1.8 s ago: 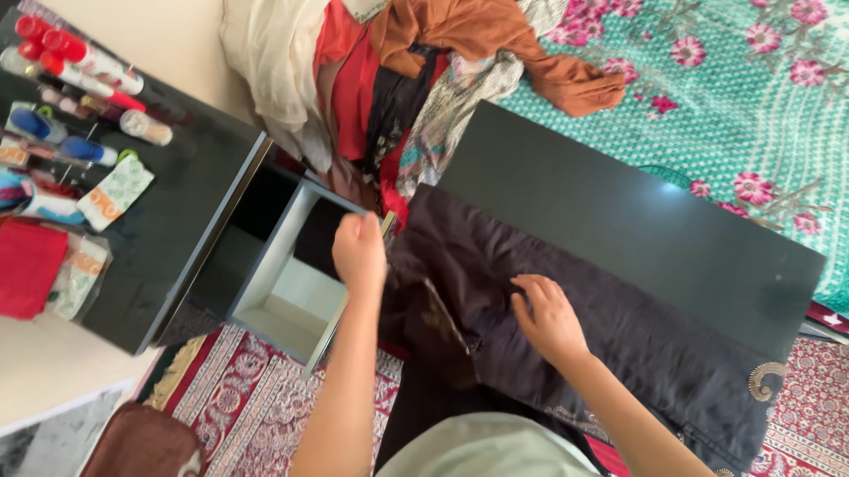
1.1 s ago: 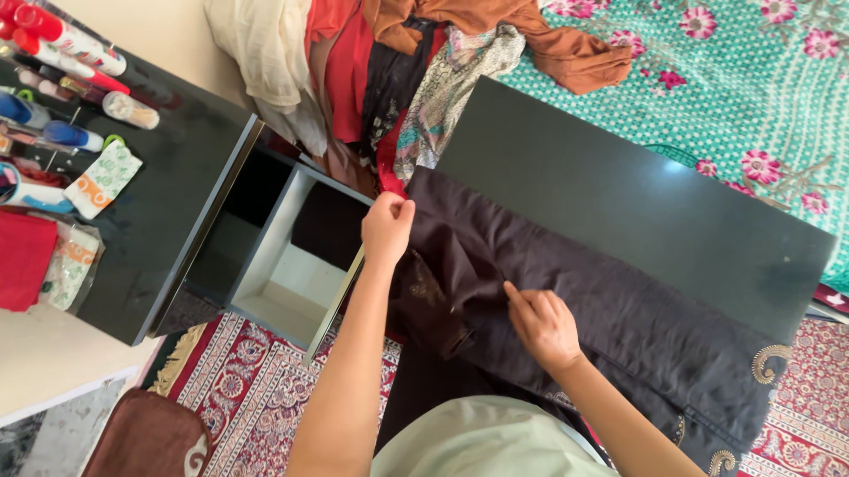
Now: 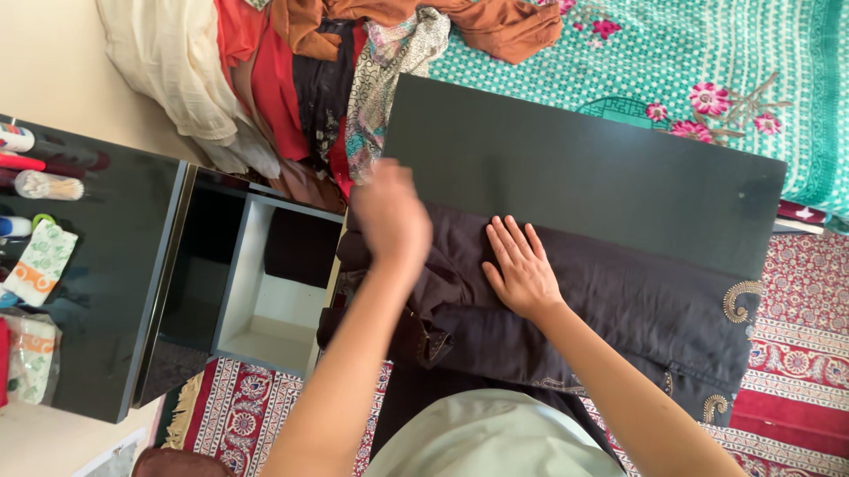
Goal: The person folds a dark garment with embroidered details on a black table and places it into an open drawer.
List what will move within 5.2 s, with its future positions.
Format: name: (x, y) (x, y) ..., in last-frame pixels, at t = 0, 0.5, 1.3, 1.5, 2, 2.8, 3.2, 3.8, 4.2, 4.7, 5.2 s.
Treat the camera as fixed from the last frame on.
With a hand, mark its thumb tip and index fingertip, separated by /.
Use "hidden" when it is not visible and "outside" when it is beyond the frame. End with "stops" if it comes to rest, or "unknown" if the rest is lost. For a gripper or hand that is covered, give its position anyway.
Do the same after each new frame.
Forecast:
dark embroidered garment: (544, 302) (540, 299) (544, 290) (545, 287) (547, 304) (541, 297) (547, 301) (550, 303) (567, 309) (559, 301) (552, 296)
left hand: (399, 188)/(400, 181) (455, 214)/(413, 191) (405, 198)/(369, 183) (381, 191)/(375, 181) (373, 184)/(377, 179) (398, 201)/(396, 189) (393, 213)/(385, 204) (490, 241)/(494, 227) (462, 258)/(484, 230) (434, 292)/(449, 274) (525, 222)/(514, 191)
right hand: (485, 266)/(491, 225) (568, 266)/(593, 233) (620, 249)/(653, 222) (540, 298)/(540, 268) (467, 392)/(466, 389) (650, 311)/(673, 299) (664, 310)/(663, 309) (600, 283)/(617, 259) (609, 376)/(587, 354) (571, 347)/(557, 328) (529, 235)/(537, 203)

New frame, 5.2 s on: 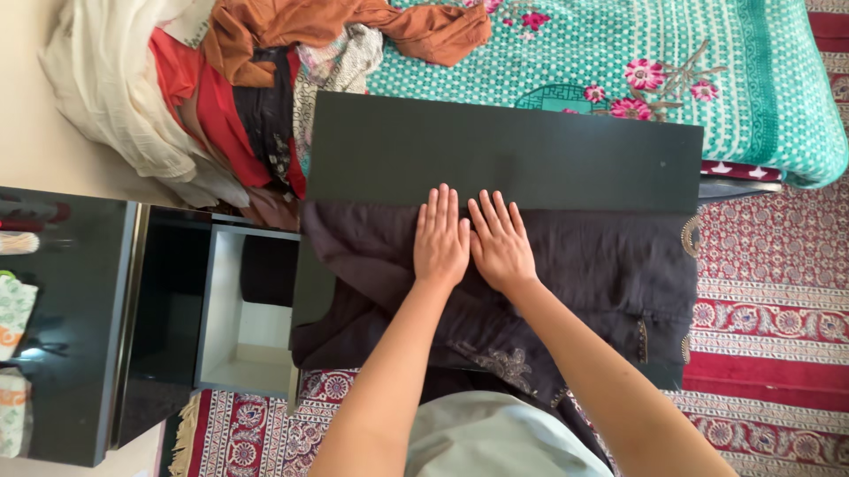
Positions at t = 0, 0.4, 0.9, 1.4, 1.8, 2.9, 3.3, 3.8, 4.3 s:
left hand: (465, 220)/(450, 190) (460, 218)/(445, 186) (539, 231)/(527, 197) (373, 214)/(334, 202) (337, 207)/(312, 196) (339, 204)/(332, 225) (348, 209)/(336, 221) (342, 218)/(335, 221) (339, 214)/(331, 219)
right hand: (470, 232)/(473, 199) (619, 215)/(662, 208) (554, 235)/(566, 206) (563, 238)/(593, 215) (532, 286)/(549, 254) (629, 348)/(623, 337) (623, 254)/(628, 250) (634, 238)/(650, 236) (636, 223)/(646, 225)

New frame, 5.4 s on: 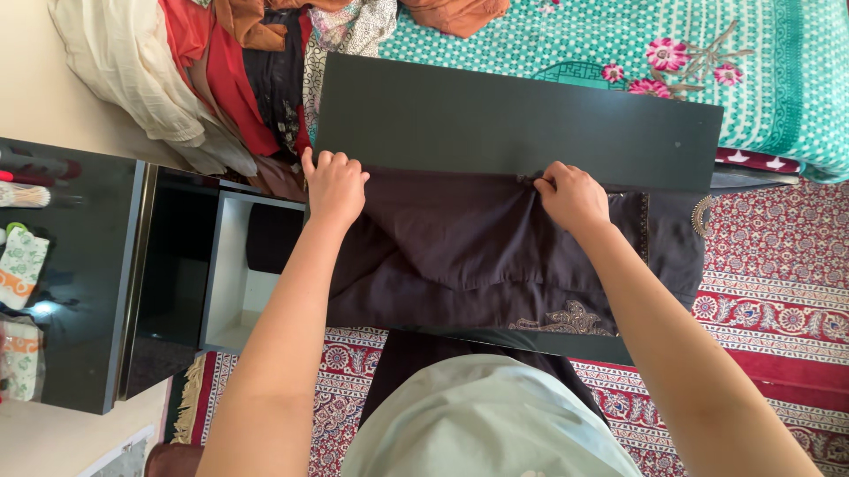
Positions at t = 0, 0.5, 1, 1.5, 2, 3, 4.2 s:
dark embroidered garment: (507, 254) (507, 258) (501, 255) (504, 237) (465, 245) (451, 235) (448, 236)
left hand: (365, 173)/(354, 176) (456, 218)/(446, 183) (380, 193)/(337, 168) (344, 152)/(323, 137) (250, 332)/(262, 296) (267, 290)/(251, 285) (266, 283)/(263, 279)
right hand: (539, 183)/(550, 184) (500, 220)/(508, 187) (591, 234)/(622, 209) (590, 215)/(623, 191) (433, 305)/(419, 291) (342, 268)/(357, 254) (332, 279)/(311, 255)

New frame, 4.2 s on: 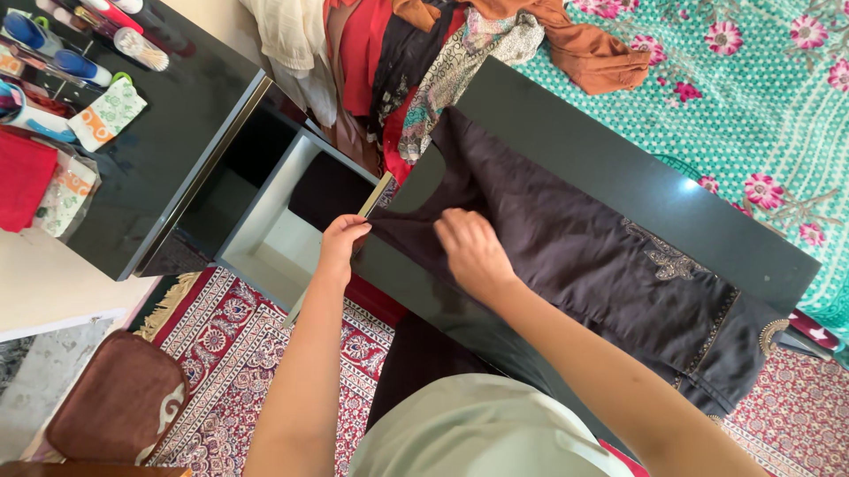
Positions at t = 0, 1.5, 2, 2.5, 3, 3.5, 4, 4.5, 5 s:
dark embroidered garment: (568, 258) (579, 274) (582, 275) (585, 274) (584, 276) (582, 276) (582, 275) (584, 278) (578, 275)
right hand: (449, 250)/(442, 220) (661, 383)/(700, 384) (684, 387)/(694, 398) (693, 384)/(705, 394) (693, 381)/(709, 384) (690, 377)/(693, 390) (720, 400)/(728, 401) (642, 357)/(666, 329) (639, 357)/(663, 329)

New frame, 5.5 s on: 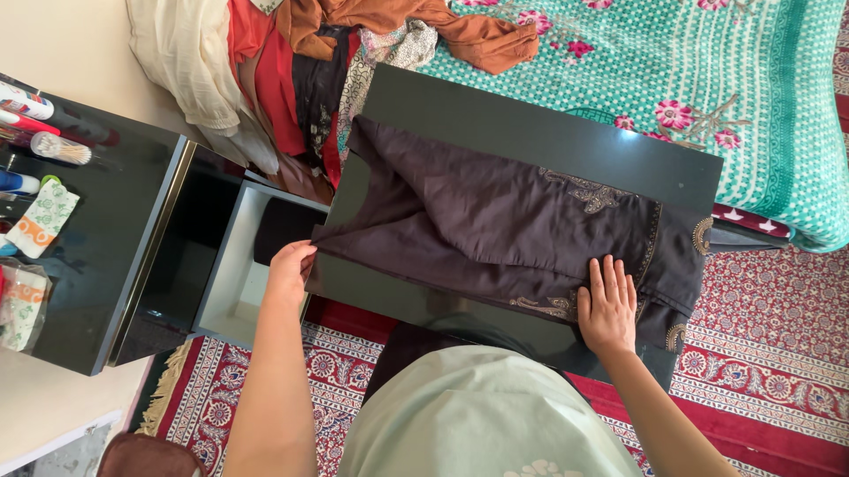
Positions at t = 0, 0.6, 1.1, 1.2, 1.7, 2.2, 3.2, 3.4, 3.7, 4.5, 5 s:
left hand: (310, 249)/(310, 242) (457, 233)/(450, 204) (481, 234)/(472, 199) (481, 233)/(473, 198) (478, 234)/(471, 199) (474, 220)/(474, 206) (421, 153)/(397, 137) (378, 121)/(368, 107) (372, 129)/(368, 131) (413, 183)/(388, 188) (426, 189)/(407, 209)
right hand: (582, 290)/(596, 259) (533, 281)/(546, 247) (605, 278)/(641, 265) (606, 280)/(643, 266) (604, 279)/(641, 267) (620, 282)/(640, 273) (581, 241)/(610, 224) (581, 243)/(607, 224) (579, 245)/(603, 224) (667, 320)/(663, 322) (651, 283)/(648, 296)

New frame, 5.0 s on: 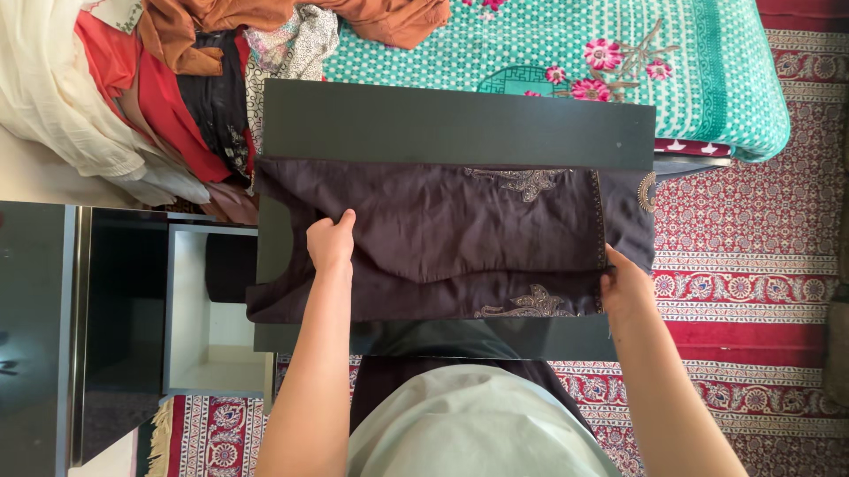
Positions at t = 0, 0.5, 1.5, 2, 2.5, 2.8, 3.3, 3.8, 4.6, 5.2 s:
dark embroidered garment: (455, 242) (460, 244) (463, 249) (459, 244) (460, 249) (455, 243) (436, 245) (437, 252) (458, 231) (460, 218)
left hand: (351, 211)/(336, 240) (346, 210)/(349, 233) (341, 227)/(342, 251) (343, 186)/(311, 161) (324, 174)/(279, 153) (401, 206)/(366, 178) (336, 279)/(330, 248) (268, 319)/(258, 300) (240, 170)/(260, 146) (250, 167)/(250, 136)
right hand: (605, 244)/(605, 256) (593, 245)/(601, 250) (595, 258)/(597, 270) (511, 204)/(529, 171) (516, 211)/(546, 178) (510, 208)/(540, 175) (508, 214)/(532, 179) (505, 273)/(522, 236) (342, 182)/(326, 158) (267, 166)/(270, 160)

